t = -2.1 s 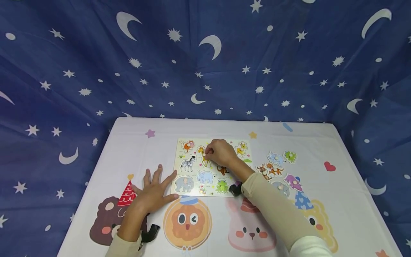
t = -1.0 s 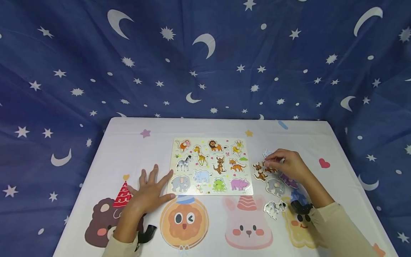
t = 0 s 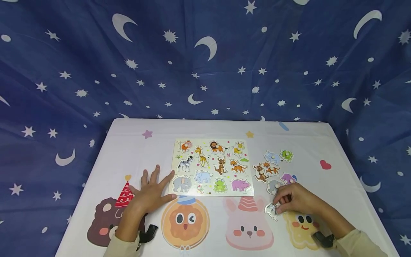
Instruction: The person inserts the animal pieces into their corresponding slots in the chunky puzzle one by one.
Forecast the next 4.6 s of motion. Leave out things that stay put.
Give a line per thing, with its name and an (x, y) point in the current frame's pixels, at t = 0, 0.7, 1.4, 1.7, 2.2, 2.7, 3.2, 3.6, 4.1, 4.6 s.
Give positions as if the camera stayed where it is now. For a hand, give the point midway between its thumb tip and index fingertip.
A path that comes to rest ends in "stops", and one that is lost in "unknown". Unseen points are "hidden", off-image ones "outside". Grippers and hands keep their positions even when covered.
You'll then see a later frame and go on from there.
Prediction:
zebra puzzle piece: (272, 210) (272, 209) (268, 204) (257, 195) (227, 181) (196, 169) (184, 165) stops
right hand: (275, 208) (274, 208) (269, 202) (260, 194) (229, 179) (198, 168) (186, 163) (185, 163) (184, 163) (189, 158)

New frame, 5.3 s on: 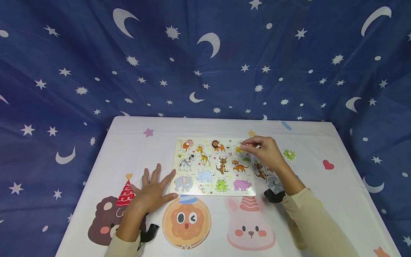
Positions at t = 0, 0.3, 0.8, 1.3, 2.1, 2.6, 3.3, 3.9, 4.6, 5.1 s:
brown kangaroo puzzle piece: (260, 171) (260, 171) (261, 171) (260, 170) (261, 171) (258, 171) (239, 168) (223, 166) stops
right hand: (240, 146) (256, 153) (259, 166) (258, 170) (260, 171) (257, 171) (239, 167) (223, 166) stops

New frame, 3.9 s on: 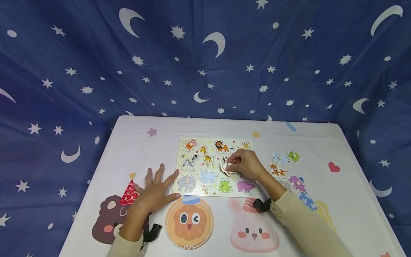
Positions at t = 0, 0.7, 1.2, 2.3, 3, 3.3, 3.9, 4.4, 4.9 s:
right hand: (226, 166) (223, 167) (224, 166) (236, 158) (274, 159) (278, 164) (274, 169) stops

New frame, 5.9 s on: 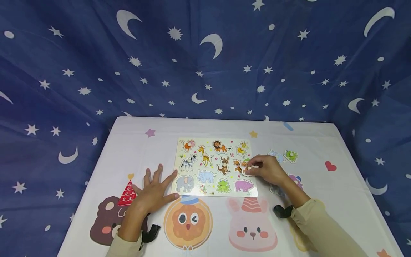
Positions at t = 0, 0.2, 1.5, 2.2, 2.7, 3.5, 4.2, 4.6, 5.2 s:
right hand: (245, 170) (242, 169) (238, 168) (238, 169) (238, 169) (252, 168) (274, 181) stops

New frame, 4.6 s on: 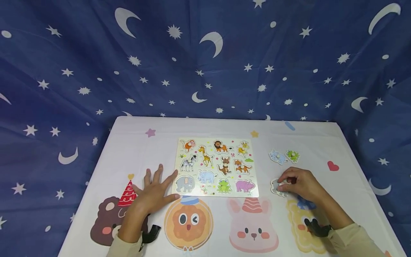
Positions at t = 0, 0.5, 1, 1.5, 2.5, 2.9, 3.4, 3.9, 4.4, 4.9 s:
gray elephant puzzle piece: (279, 187) (278, 185) (276, 183) (248, 178) (200, 180) (189, 183) (185, 184) stops
right hand: (277, 185) (277, 184) (274, 182) (247, 177) (197, 178) (187, 181) (182, 183) stops

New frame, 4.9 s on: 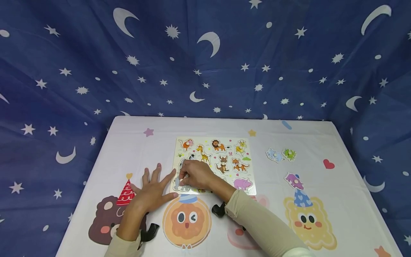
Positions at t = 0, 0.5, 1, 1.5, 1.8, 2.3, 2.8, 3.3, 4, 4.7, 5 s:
light blue rhino puzzle piece: (274, 155) (274, 155) (274, 155) (274, 155) (274, 155) (274, 155) (274, 155) (273, 155) (272, 154) (272, 156) (266, 160)
right hand: (180, 183) (180, 183) (180, 183) (180, 183) (180, 183) (185, 178) (215, 164) (251, 152) (273, 154) (273, 158) (267, 160)

